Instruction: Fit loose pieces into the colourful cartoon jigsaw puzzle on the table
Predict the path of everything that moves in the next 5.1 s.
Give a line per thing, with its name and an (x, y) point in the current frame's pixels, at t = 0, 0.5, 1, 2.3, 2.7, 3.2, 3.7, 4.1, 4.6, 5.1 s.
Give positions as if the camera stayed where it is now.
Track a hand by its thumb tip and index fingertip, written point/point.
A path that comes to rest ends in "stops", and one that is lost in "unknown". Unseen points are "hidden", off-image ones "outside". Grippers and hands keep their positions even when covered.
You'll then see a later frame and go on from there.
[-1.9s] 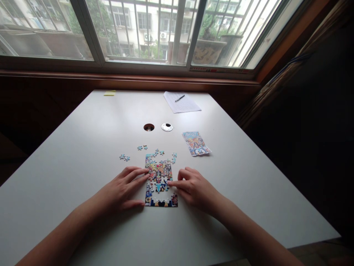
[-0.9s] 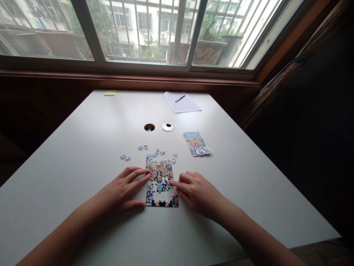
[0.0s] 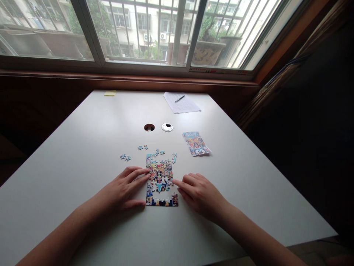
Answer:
dark blue jigsaw piece: (170, 183) (171, 183) (170, 182) hidden hidden hidden hidden (173, 181) (178, 181) (177, 180)
left hand: (145, 203)/(153, 175) (145, 203)/(153, 175) (145, 202)/(155, 179) (165, 192)/(175, 183) (165, 192)/(175, 183) (165, 192)/(175, 183) (165, 191)/(174, 183) (161, 188)/(170, 184) (163, 195)/(173, 186) (162, 194)/(173, 184)
right hand: (180, 189)/(173, 183) (178, 189)/(173, 185) (179, 191)/(173, 184) (180, 189)/(171, 183) (180, 188)/(172, 185) (178, 187)/(172, 185) (177, 187)/(172, 184) (174, 183)/(173, 183) stops

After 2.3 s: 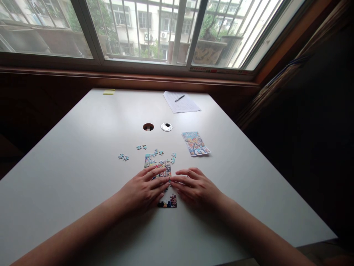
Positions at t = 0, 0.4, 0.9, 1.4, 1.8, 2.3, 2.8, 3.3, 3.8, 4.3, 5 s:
left hand: (163, 193)/(173, 183) (163, 192)/(173, 183) (163, 193)/(173, 184) (163, 191)/(173, 184) (160, 189)/(169, 185) (161, 196)/(171, 187) (160, 195)/(171, 185) (160, 192)/(169, 185) (160, 191)/(170, 184) (151, 182)/(159, 179) (142, 177)/(152, 173)
right hand: (178, 190)/(170, 184) (178, 189)/(170, 185) (177, 188)/(170, 186) (175, 187)/(170, 184) (173, 184)/(172, 184) (173, 183)/(172, 183) (174, 183)/(172, 183) (174, 183)/(172, 183) (176, 193)/(177, 190) (176, 188)/(173, 183) (174, 188)/(165, 181)

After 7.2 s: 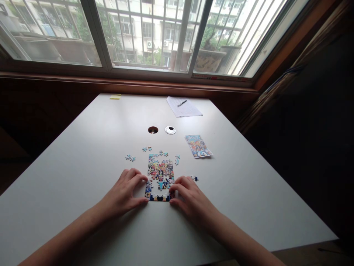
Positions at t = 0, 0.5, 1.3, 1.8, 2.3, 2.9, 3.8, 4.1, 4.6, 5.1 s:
left hand: (148, 198)/(149, 181) (147, 197)/(148, 180) (146, 195)/(148, 179) (148, 193)/(149, 177) (147, 192)/(149, 177) (147, 192)/(150, 175) (148, 193)/(152, 177) (148, 192)/(152, 178) (148, 193)/(152, 177) (151, 197)/(163, 188)
right hand: (173, 201)/(171, 195) (175, 201)/(172, 192) (174, 199)/(173, 189) (176, 196)/(173, 188) (176, 196)/(173, 187) (165, 195)/(158, 179) (158, 188)/(152, 176) (159, 186)/(151, 176) (173, 190)/(167, 174) (175, 201)/(174, 189)

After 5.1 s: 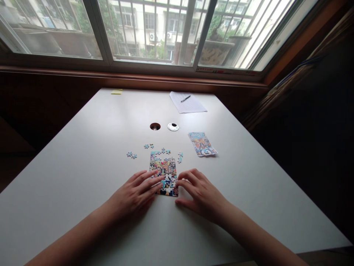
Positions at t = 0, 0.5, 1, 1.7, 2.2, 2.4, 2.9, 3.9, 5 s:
right hand: (178, 200)/(176, 187) (178, 196)/(176, 188) (178, 195)/(176, 188) (178, 196)/(176, 188) (179, 195)/(176, 189) (179, 194)/(176, 188) (178, 190)/(176, 186) stops

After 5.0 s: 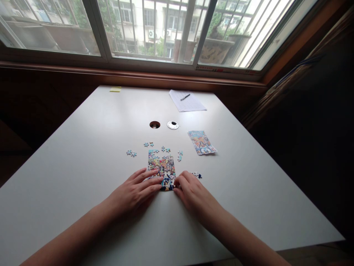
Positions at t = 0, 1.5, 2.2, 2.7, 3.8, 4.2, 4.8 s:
reddish jigsaw piece: hidden hidden (183, 180) (183, 180) (184, 181) (181, 182) (174, 182)
left hand: (151, 194)/(164, 187) (147, 191)/(160, 189) (140, 192)/(154, 189) (140, 192)/(153, 190) (143, 195)/(155, 192) (146, 196)/(157, 192) (146, 196)/(158, 192)
right hand: (177, 188)/(176, 190) (177, 196)/(168, 185) (176, 199)/(168, 185) (197, 193)/(188, 184) (187, 183)/(185, 183) (184, 179)/(183, 181) (175, 180)/(175, 181)

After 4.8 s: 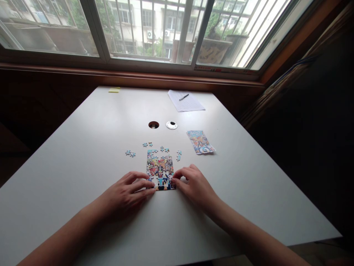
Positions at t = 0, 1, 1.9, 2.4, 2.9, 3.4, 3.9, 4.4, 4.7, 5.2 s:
left hand: (145, 195)/(157, 191) (145, 196)/(157, 191) (144, 195)/(157, 191) (141, 194)/(152, 192) (143, 194)/(153, 191) (141, 193)/(152, 190) (132, 181)/(144, 178) (130, 176)/(141, 173) stops
right hand: (174, 180)/(174, 181) (178, 190)/(171, 182) (181, 191)/(172, 181) (181, 191)/(173, 182) (180, 191)/(172, 181) (190, 182)/(181, 176) (206, 167)/(199, 163) (199, 170)/(195, 169) (196, 175)/(190, 174) (191, 179)/(188, 174)

